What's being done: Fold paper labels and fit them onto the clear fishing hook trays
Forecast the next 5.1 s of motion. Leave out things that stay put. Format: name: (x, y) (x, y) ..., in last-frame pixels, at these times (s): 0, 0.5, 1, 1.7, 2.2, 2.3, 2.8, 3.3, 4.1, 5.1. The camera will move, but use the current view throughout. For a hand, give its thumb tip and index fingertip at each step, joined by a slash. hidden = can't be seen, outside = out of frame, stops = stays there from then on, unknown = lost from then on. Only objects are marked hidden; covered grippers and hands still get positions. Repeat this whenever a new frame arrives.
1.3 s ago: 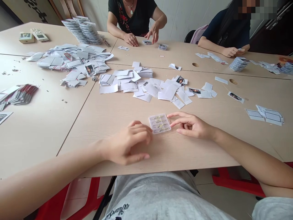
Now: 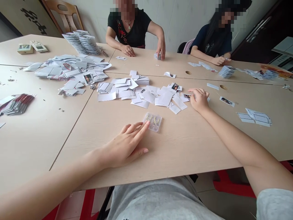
clear fishing hook tray: (153, 122) (149, 117) (150, 117) (157, 125) (158, 130) stops
black printed sticker label: (188, 97) (190, 97) (190, 96) (159, 108) (155, 112) (154, 110) (153, 110) (153, 108) (152, 108) (145, 105)
left hand: (146, 149)/(151, 122) (144, 147)/(152, 125) (143, 147)/(152, 124) (152, 140)/(157, 127) (159, 121)/(154, 119) (158, 121)/(155, 119) (156, 118)/(154, 116) (152, 118)/(154, 117) (149, 110)/(148, 112) (139, 104)/(137, 105)
right hand: (193, 96)/(188, 93) (190, 99)/(187, 92) (191, 99)/(193, 90) (162, 112)/(165, 103) (158, 119)/(159, 109) (159, 118)/(159, 109) (159, 118)/(159, 112) (160, 118)/(161, 112) (162, 112)/(164, 106) (166, 109)/(167, 104)

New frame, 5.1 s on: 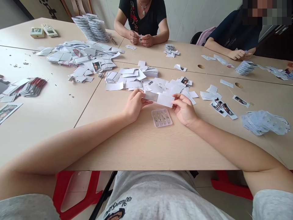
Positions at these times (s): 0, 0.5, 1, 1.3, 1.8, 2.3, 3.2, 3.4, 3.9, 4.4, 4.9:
black printed sticker label: (152, 97) (161, 106) (160, 103) (159, 102) (157, 100) (157, 99) (156, 97) (155, 96) (150, 95) (148, 98) (149, 100)
white label backing paper: (166, 100) (164, 116) (162, 115) (162, 114) (161, 113) (162, 113) (161, 113) (161, 113) (166, 98) (149, 72) (151, 71)
left hand: (145, 95)/(143, 97) (156, 109)/(153, 110) (156, 104)/(153, 106) (154, 102)/(151, 103) (153, 99)/(150, 101) (152, 98)/(148, 99) (150, 95)/(146, 97) (149, 94)/(148, 96) (145, 94)/(147, 93) (144, 94)/(142, 96) (146, 93)/(144, 96)
right hand: (173, 102)/(174, 98) (170, 103)/(169, 110) (169, 105)/(171, 111) (169, 105)/(171, 110) (169, 105)/(171, 110) (169, 105)/(171, 110) (169, 105)/(171, 111) (169, 106)/(171, 111) (175, 97)/(175, 102) (156, 67)/(157, 68) (162, 69)/(162, 72)

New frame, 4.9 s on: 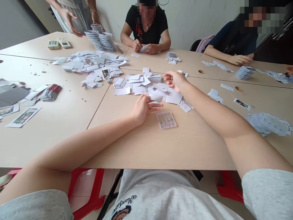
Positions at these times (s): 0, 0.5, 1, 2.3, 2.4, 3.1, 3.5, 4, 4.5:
clear fishing hook tray: (167, 120) (167, 120) (167, 120) (168, 118) (168, 117) (172, 123) (173, 123) (174, 119) (175, 124)
black printed sticker label: (155, 103) (166, 102) (186, 100) (180, 105) (182, 108) (191, 112) (184, 121) (179, 129) (170, 120)
left hand: (152, 97)/(150, 99) (164, 106)/(162, 103) (157, 110)/(161, 98) (162, 124)/(164, 112) (161, 123)/(165, 111) (164, 114)/(165, 115) (176, 121)/(163, 128) (178, 127)/(169, 132) (170, 117)/(160, 124)
right hand: (166, 75)/(166, 77) (171, 108)/(165, 108) (179, 111)/(177, 107) (179, 114)/(173, 110) (183, 117)/(176, 114) (195, 95)/(198, 116) (189, 99)/(193, 120) (183, 107)/(189, 128) (174, 134)/(184, 128)

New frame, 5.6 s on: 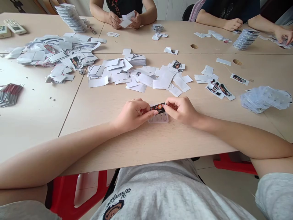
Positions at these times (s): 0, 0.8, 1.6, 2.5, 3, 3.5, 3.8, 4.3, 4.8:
clear fishing hook tray: (158, 117) (155, 109) (158, 111) stops
black printed sticker label: (158, 109) (170, 96) (165, 103) (161, 105) (161, 105) (158, 106) stops
left hand: (157, 113)/(146, 117) (155, 119)/(150, 102) (142, 89)/(136, 103) (158, 107)/(148, 113) (157, 107)/(150, 112) (153, 105)/(148, 110) (153, 104)/(147, 109) (152, 106)/(146, 111) (151, 106)/(145, 111)
right hand: (164, 108)/(170, 113) (166, 99)/(168, 103) (164, 106)/(166, 111) (159, 111)/(170, 114) (158, 111)/(168, 112) (165, 103)/(165, 111) (164, 104)/(164, 110) (163, 104)/(169, 112) (163, 104)/(168, 114)

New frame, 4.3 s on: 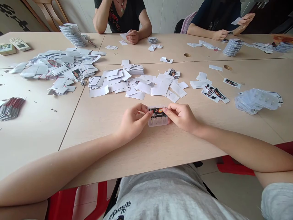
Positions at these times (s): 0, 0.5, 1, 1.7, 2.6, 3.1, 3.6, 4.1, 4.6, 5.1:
right hand: (163, 110)/(169, 118) (163, 111)/(169, 119) (163, 112)/(170, 121) (164, 112)/(173, 122) (165, 112)/(176, 121) (165, 113)/(178, 121) (164, 112)/(178, 120) (165, 112)/(181, 119) (165, 109)/(162, 113) (167, 107)/(163, 119)

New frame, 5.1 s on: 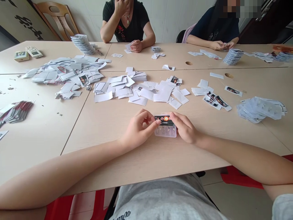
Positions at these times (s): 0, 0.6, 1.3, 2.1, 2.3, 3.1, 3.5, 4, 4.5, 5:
clear fishing hook tray: (165, 126) (162, 126) (161, 124) (161, 124) (160, 125) (159, 124) (160, 124) stops
left hand: (159, 121)/(153, 125) (157, 119)/(153, 124) (154, 120)/(152, 123) (153, 125)/(153, 128) (152, 123)/(152, 125) (154, 117)/(149, 121) (155, 116)/(150, 121) (155, 116)/(150, 120) (156, 114)/(149, 117) (157, 114)/(154, 125)
right hand: (170, 114)/(166, 126) (163, 121)/(158, 118) (162, 119)/(160, 123) (161, 120)/(158, 121) (162, 120)/(160, 124) (164, 120)/(162, 123) (163, 119)/(163, 123) (164, 120)/(163, 123) (164, 118)/(164, 122) (165, 117)/(162, 121)

